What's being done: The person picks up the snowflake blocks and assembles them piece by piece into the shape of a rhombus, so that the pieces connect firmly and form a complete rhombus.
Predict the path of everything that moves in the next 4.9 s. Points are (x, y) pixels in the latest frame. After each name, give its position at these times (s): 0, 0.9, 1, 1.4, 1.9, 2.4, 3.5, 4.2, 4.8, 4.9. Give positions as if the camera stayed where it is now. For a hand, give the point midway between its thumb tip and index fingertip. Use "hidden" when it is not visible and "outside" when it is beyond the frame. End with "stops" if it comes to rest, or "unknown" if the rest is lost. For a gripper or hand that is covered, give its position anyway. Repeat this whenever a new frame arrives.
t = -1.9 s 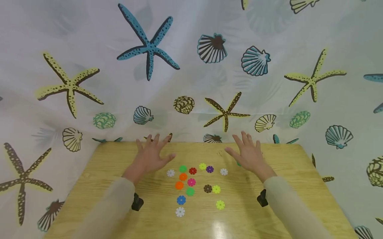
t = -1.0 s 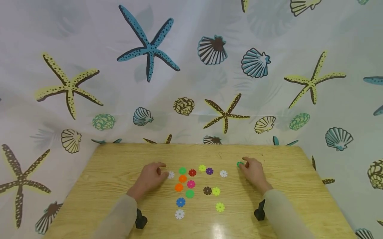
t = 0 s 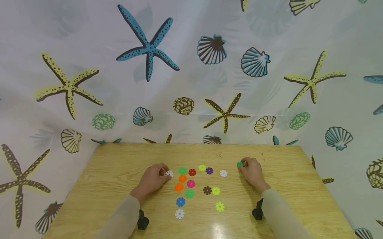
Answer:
white snowflake block: (170, 174) (172, 163) (174, 161) (181, 158) (188, 157) (193, 157) (193, 157) (191, 157) stops
dark green snowflake block: (240, 164) (232, 160) (229, 159) (221, 156) (211, 154) (204, 156) (199, 157) stops
left hand: (162, 168) (165, 157) (166, 155) (172, 152) (179, 151) (182, 151) (184, 153) stops
right hand: (225, 159) (218, 154) (216, 153) (209, 152) (200, 151) (194, 153) (189, 153) (200, 155) (210, 163) (211, 164)

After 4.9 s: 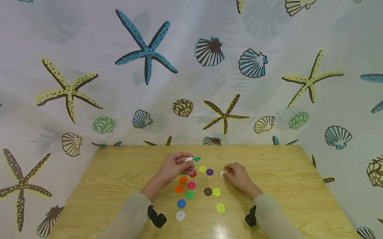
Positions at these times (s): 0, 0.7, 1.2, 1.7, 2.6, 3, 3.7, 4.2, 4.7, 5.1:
white snowflake block: (190, 159) (189, 158) (189, 158) (189, 158) (190, 158) (191, 159) (191, 159) (190, 163) (189, 167) (186, 164)
white snowflake block: (223, 174) (223, 174) (224, 173) (218, 166) (208, 159) (206, 159) (206, 159) (203, 161) (201, 165) (198, 161)
right hand: (211, 165) (211, 168) (211, 166) (205, 160) (197, 152) (195, 152) (194, 152) (193, 154) (192, 156) (198, 159)

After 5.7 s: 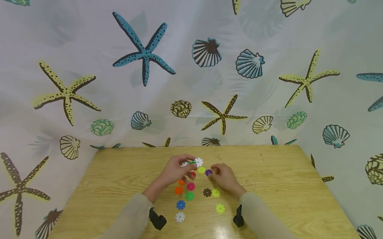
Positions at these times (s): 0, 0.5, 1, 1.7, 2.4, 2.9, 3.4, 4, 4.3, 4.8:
white snowflake block: (199, 162) (196, 161) (193, 159) (193, 159) (194, 160) (196, 160) (195, 164) (190, 162) (189, 161) (187, 160)
purple snowflake block: (208, 173) (209, 173) (208, 170) (204, 158) (201, 158) (201, 157) (199, 161) (195, 159) (194, 158) (192, 157)
right hand: (199, 166) (198, 168) (198, 165) (194, 155) (191, 155) (190, 155) (189, 157) (194, 162) (199, 172) (201, 182)

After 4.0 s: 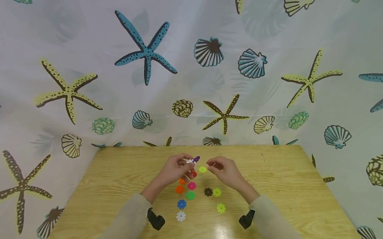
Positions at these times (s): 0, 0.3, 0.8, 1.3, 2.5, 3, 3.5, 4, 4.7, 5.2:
neon yellow snowflake block: (217, 192) (217, 192) (217, 192) (216, 191) (212, 171) (202, 160) (200, 158) (199, 159) (198, 160) (195, 156)
right hand: (196, 161) (200, 171) (202, 181) (202, 184) (200, 165) (192, 154) (190, 154) (189, 155) (189, 156) (192, 163)

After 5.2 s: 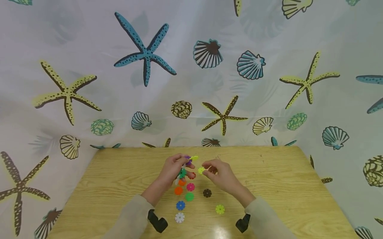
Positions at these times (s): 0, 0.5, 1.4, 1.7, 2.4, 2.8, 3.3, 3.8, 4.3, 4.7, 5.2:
brown snowflake block: (207, 193) (207, 192) (207, 193) (207, 193) (207, 170) (205, 162) (202, 161) (202, 161) (202, 162) (199, 159) (195, 157)
left hand: (181, 154) (179, 154) (178, 154) (178, 154) (179, 154) (180, 155) (182, 155) (182, 155) (187, 158) (186, 157) (183, 154)
right hand: (191, 164) (193, 184) (194, 186) (194, 186) (196, 163) (195, 155) (193, 154) (191, 154) (191, 155) (195, 154) (201, 180)

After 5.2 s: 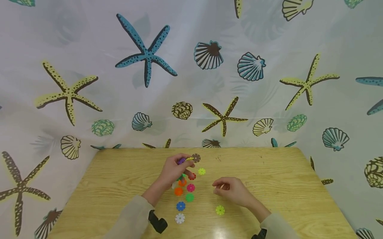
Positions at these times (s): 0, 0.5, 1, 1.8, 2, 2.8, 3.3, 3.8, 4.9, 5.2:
neon yellow snowflake block: (220, 210) (219, 209) (220, 209) (219, 206) (218, 200) (209, 169) (208, 162) (207, 160) stops
right hand: (201, 181) (204, 198) (205, 200) (205, 198) (204, 191) (197, 164) (197, 157) stops

